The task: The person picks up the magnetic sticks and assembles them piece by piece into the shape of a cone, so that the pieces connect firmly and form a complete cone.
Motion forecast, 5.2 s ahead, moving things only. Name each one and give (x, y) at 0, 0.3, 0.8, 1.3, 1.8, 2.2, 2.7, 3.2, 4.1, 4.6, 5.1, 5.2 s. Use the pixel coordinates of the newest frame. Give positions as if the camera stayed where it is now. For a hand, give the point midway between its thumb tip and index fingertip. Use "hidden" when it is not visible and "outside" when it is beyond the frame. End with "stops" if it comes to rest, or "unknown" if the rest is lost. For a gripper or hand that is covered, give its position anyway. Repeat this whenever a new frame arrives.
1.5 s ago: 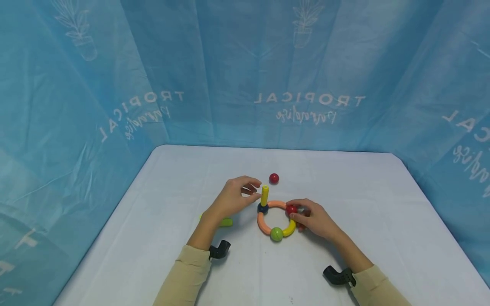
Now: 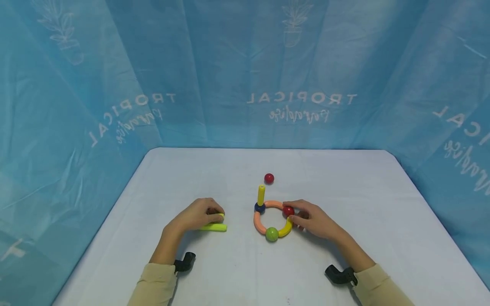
straight yellow magnetic stick: (261, 196) (261, 196) (262, 192) (262, 190) (263, 188) (264, 187) (264, 187) (265, 188) stops
lime green magnetic stick: (214, 217) (214, 213) (217, 205) (227, 202) (240, 201) (246, 204) (251, 209) stops
left hand: (219, 216) (219, 209) (220, 197) (225, 194) (237, 194) (243, 197) (248, 202) (248, 205) (222, 218) (218, 227) (219, 222) (220, 219)
right hand: (281, 211) (281, 212) (280, 217) (275, 220) (273, 220) (272, 221) (272, 221) (271, 222) (274, 202) (261, 193) (259, 199) (261, 199)

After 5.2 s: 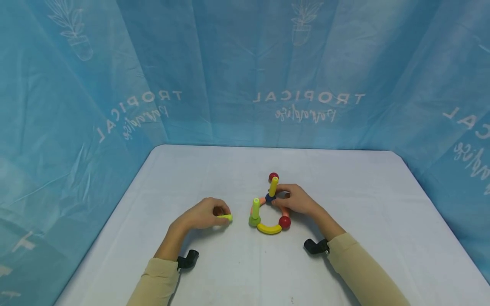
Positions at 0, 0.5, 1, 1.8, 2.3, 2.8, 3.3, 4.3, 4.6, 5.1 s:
straight yellow magnetic stick: (273, 187) (286, 187) (287, 192) (286, 198) stops
lime green magnetic stick: (256, 208) (256, 190) (259, 187) (259, 186) (259, 186) (259, 186) (259, 186) (255, 190) stops
lime green magnetic stick: (223, 218) (227, 210) (229, 210) (247, 204) (257, 209) (259, 212) stops
left hand: (225, 217) (227, 210) (229, 203) (244, 198) (254, 203) (256, 207) (252, 189) stops
right hand: (266, 198) (275, 197) (276, 202) (274, 207) (274, 208) (274, 208) (274, 208) (278, 194) (271, 177) (269, 180)

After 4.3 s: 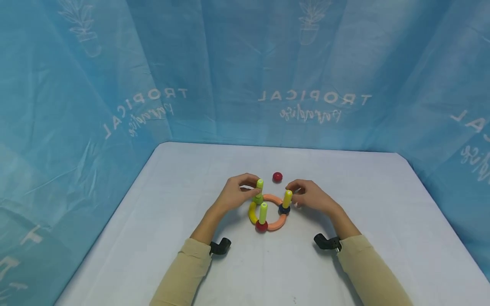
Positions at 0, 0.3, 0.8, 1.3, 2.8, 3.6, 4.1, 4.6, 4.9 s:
straight yellow magnetic stick: (287, 199) (287, 199) (287, 199) (287, 199) (287, 199) (286, 199) (280, 197) stops
red magnetic ball: (277, 178) (277, 178) (278, 179) (275, 175) (267, 182) (268, 182) (269, 184) stops
right hand: (282, 193) (275, 176) (273, 179) (271, 175) (273, 187) (279, 199) (273, 199) stops

